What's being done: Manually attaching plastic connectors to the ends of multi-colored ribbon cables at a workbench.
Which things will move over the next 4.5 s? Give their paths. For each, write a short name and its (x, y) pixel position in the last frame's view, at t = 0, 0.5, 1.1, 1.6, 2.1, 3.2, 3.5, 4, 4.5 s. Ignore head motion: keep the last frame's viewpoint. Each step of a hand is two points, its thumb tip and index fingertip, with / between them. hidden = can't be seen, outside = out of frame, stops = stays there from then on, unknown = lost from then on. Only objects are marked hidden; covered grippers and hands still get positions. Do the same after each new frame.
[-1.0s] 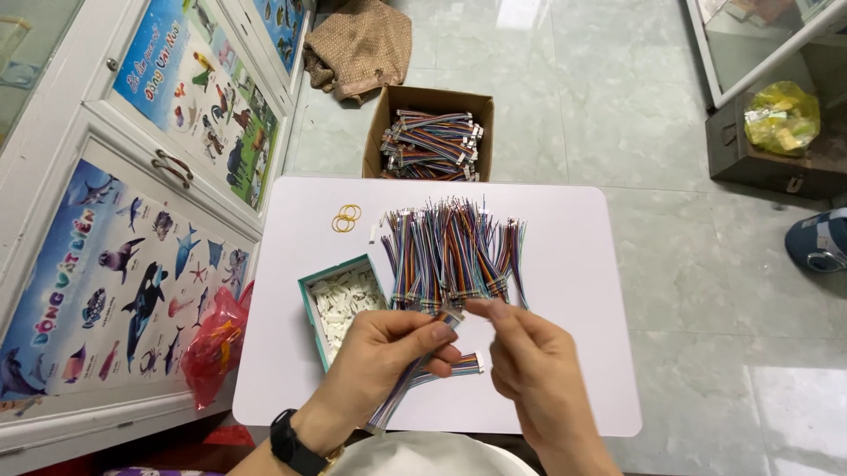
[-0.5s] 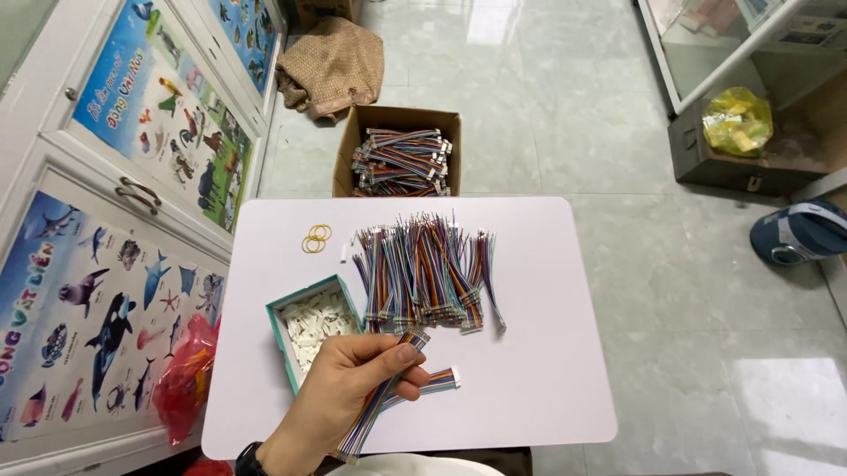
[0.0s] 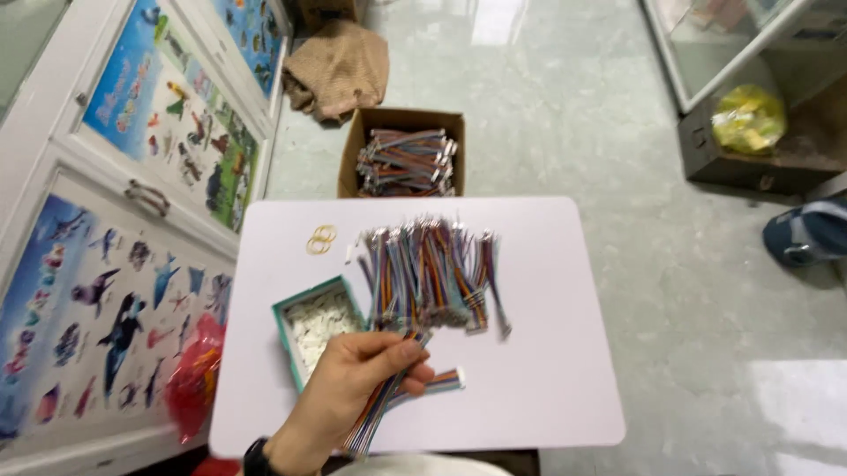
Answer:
multi-colored ribbon cable bunch: (384, 397) (376, 439) (357, 442) (351, 437) (353, 436) (358, 434) (362, 438) (370, 435) (382, 446)
white plastic connector: hidden (443, 415) (440, 414) (440, 406) (442, 405) (434, 389) (437, 394) (437, 393) (438, 405)
left hand: (407, 351)/(423, 354) (418, 417)/(429, 426) (416, 430)/(416, 442) (415, 424)/(413, 440) (412, 422)/(414, 438) (420, 411)/(418, 425) (424, 414)/(426, 432) (419, 415)/(416, 435) (425, 421)/(424, 450)

